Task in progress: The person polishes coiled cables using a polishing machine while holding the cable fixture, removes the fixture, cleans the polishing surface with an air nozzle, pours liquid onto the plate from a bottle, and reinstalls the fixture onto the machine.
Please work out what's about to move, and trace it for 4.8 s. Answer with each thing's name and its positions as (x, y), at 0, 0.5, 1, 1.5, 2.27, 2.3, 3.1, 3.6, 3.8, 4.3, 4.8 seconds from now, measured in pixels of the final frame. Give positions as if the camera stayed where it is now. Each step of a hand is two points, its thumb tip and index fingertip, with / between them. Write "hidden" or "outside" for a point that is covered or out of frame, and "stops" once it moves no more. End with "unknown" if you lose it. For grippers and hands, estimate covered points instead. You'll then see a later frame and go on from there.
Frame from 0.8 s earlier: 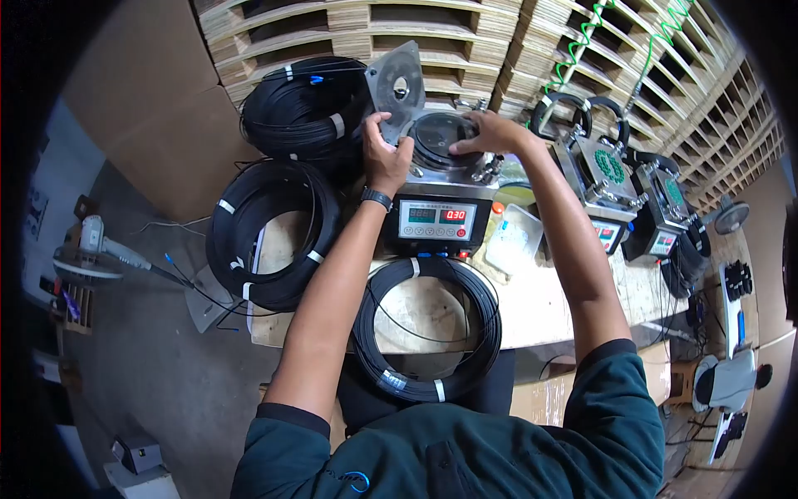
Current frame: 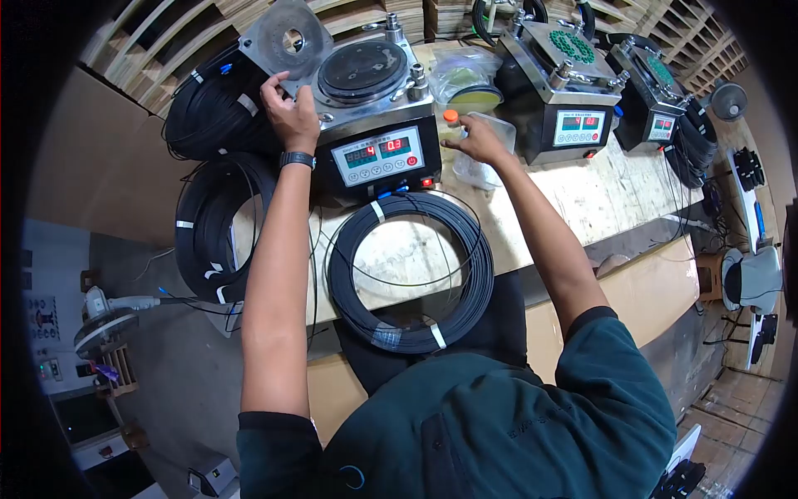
square metal polishing fixture with blue connector ring: (288, 41) (284, 42) (282, 43) (282, 42) (281, 41) (282, 42) (284, 42) (286, 41) (287, 43) (286, 44) (331, 49)
clear plastic bottle with orange cap: (453, 133) (396, 17) (327, 26) (325, 29) (330, 40) (337, 38) (378, 13) (449, 105) (446, 126) (446, 132) (446, 132)
left hand: (303, 89)/(287, 76) (302, 89)/(287, 78) (300, 91)/(286, 80) (303, 91)/(290, 83) (303, 90)/(289, 80) (303, 90)/(289, 80) (303, 89)/(293, 81) (303, 89)/(297, 81) (303, 90)/(295, 81) (306, 87)/(265, 74) (301, 88)/(273, 71)
right hand: (443, 145)/(455, 125) (395, 40)/(408, 18) (330, 35)/outside (324, 44)/(352, 17) (324, 60)/(345, 31) (330, 60)/(352, 30) (391, 27)/outside (439, 113)/(459, 92) (436, 133)/(453, 108) (365, 25)/(373, 19) (341, 12)/(331, 29)

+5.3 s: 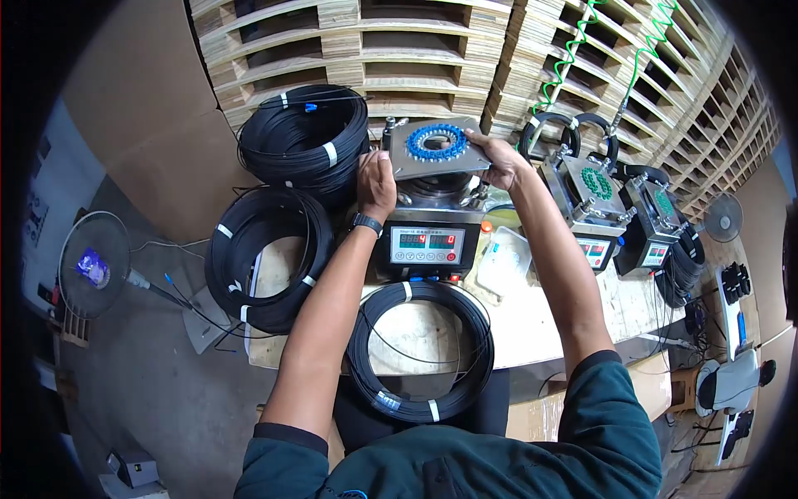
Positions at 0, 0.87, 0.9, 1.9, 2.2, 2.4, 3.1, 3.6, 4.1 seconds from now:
left hand: (381, 155)/(385, 160) (386, 156)/(389, 162) (387, 156)/(389, 161) (390, 160)/(382, 146) (391, 163)/(384, 144) (390, 163)/(387, 145) (391, 100)/(406, 116) (402, 182)/(401, 164) (405, 171)/(400, 166)
right hand: (466, 127)/(455, 138) (460, 149)/(467, 154) (460, 149)/(467, 153) (462, 154)/(472, 153) (471, 124)/(472, 126) (465, 120)/(462, 123) (469, 124)/(459, 127) (473, 120)/(467, 122) (465, 198)/(484, 185)

